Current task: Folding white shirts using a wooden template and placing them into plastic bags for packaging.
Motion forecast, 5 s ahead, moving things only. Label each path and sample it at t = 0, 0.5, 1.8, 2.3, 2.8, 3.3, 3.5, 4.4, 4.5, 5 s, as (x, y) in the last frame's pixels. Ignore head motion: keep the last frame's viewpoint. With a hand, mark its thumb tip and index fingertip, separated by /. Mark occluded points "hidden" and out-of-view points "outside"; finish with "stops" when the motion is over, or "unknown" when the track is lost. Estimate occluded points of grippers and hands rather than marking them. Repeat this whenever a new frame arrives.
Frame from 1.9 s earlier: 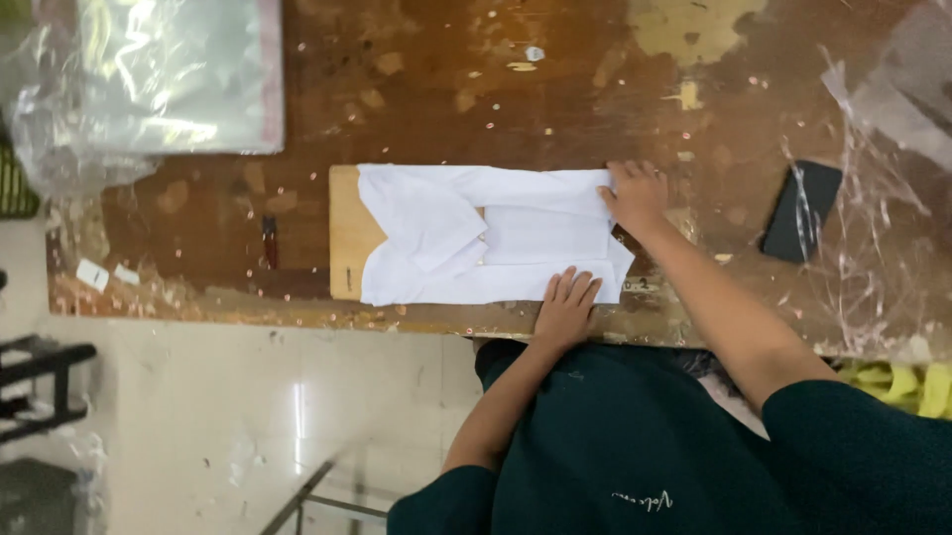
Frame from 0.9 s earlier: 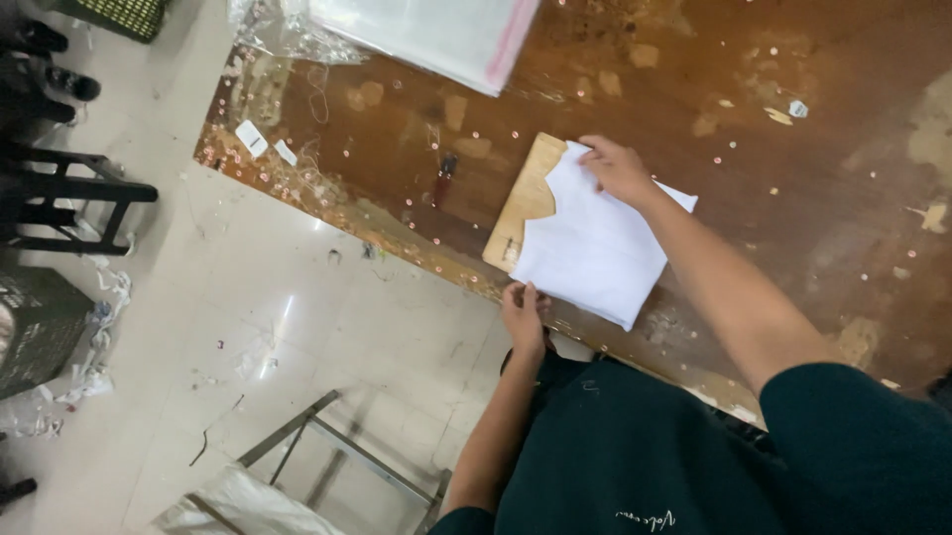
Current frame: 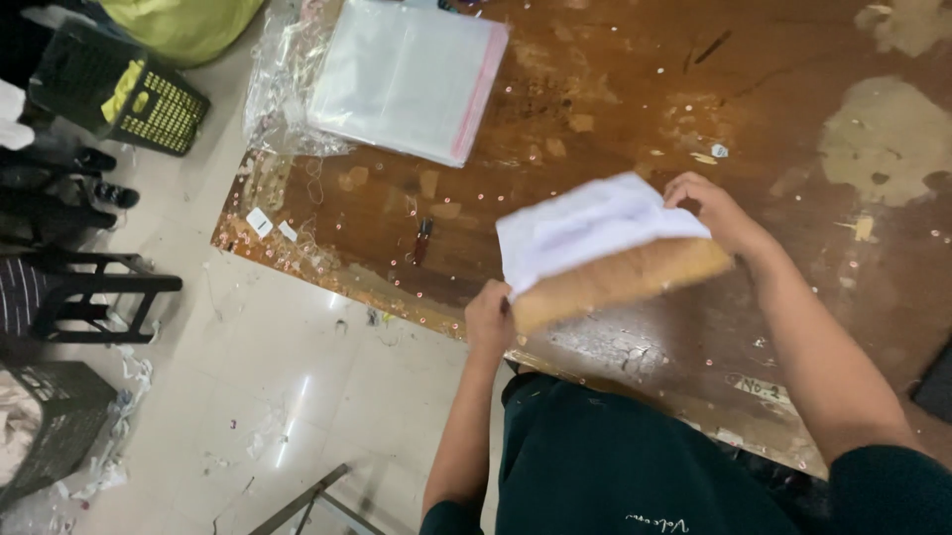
white shirt: (595, 230) (615, 247) (634, 235) (608, 262) (574, 279) (588, 268) (588, 273) (599, 269) (600, 267) (633, 279)
wooden folding board: (617, 275) (623, 311) (727, 364) (798, 242) (804, 233) stops
clear plastic bag: hidden hidden hidden hidden hidden hidden hidden (407, 58) (408, 59) (523, 149)
left hand: (511, 298)/(509, 293) (561, 315)/(556, 304) (590, 292)/(571, 287) (560, 313)/(549, 315) (542, 309)/(519, 294) (596, 282)/(593, 285) (528, 184)/(528, 186) (457, 133)/(454, 132) (451, 130)/(452, 131) (532, 249)/(531, 244)
right hand: (665, 223)/(668, 209) (693, 283)/(697, 269) (811, 421)/(799, 425) (745, 314)/(748, 316) (617, 271)/(629, 256) (591, 272)/(596, 279) (591, 270)/(594, 275) (600, 261)/(604, 272) (600, 260)/(604, 271) (636, 280)/(643, 290)

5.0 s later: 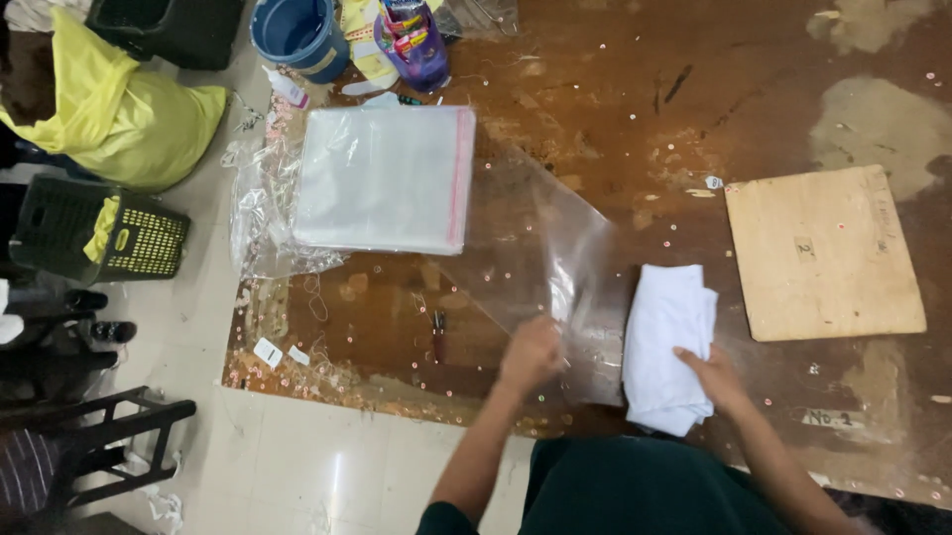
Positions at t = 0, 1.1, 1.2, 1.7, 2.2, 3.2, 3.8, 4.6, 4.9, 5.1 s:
white shirt: (668, 348) (772, 420) (748, 429) (677, 365) (620, 319) (614, 357) (608, 344) (599, 337) (572, 327) (579, 319)
clear plastic bag: (524, 245) (634, 317) (646, 319) (649, 368) (645, 351) (606, 357) (606, 353) (596, 336) stops
left hand: (559, 345)/(556, 340) (716, 362)/(728, 353) (731, 373)/(744, 369) (770, 445)/(786, 422) (792, 489)/(802, 469) (651, 437)/(629, 409) (695, 441)/(711, 417) (623, 439)/(582, 405) (593, 424)/(550, 414) (585, 394)/(559, 383)
right hand: (672, 351)/(681, 355) (805, 456)/(801, 438) (781, 464)/(771, 443) (702, 405)/(711, 393) (646, 367)/(651, 348) (628, 456)/(610, 428) (599, 366)/(602, 326) (622, 420)/(611, 391) (625, 395)/(616, 362) (654, 374)/(653, 335)

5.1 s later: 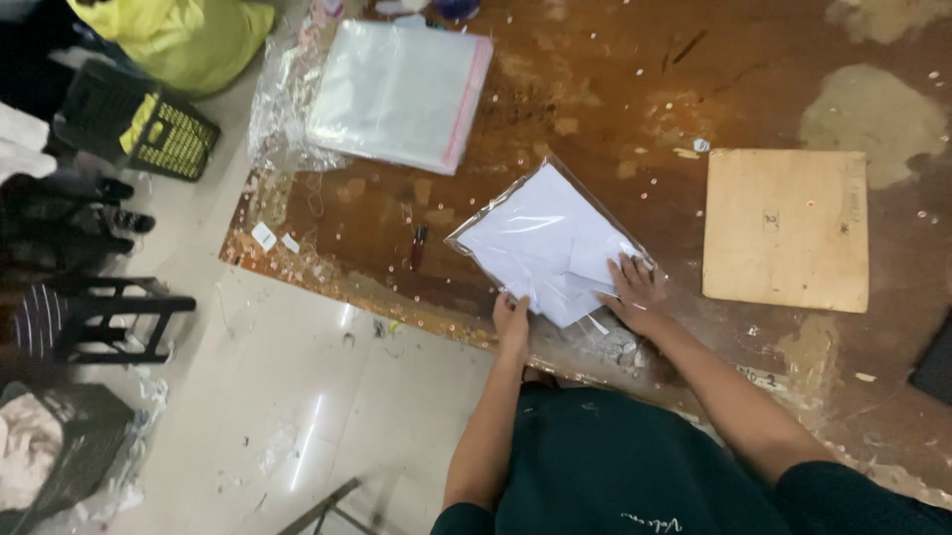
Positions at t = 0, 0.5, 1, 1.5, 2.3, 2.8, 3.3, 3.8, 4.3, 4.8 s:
white shirt: (547, 245) (597, 234) (600, 221) (592, 228) (592, 228) (592, 228) (594, 237) (589, 231) (594, 237) (572, 302)
clear plastic bag: (553, 256) (604, 244) (605, 239) (599, 245) (591, 244) (598, 236) (595, 239) (594, 234) (593, 236) (575, 300)
left hand: (532, 295)/(513, 287) (592, 312)/(574, 285) (552, 325)/(532, 299) (550, 341)/(556, 329) (525, 322)/(529, 326) (532, 336)/(539, 330) (526, 303)/(523, 304) (569, 309)/(568, 287) (563, 324)/(566, 293) (604, 365)/(616, 345)
right hand: (601, 298)/(609, 265) (628, 328)/(620, 326) (628, 321)/(643, 298) (558, 344)/(556, 336) (904, 370)/(908, 368) (643, 333)/(642, 302) (667, 322)/(670, 304) (599, 307)/(604, 286) (649, 321)/(664, 289) (607, 241)/(607, 241)

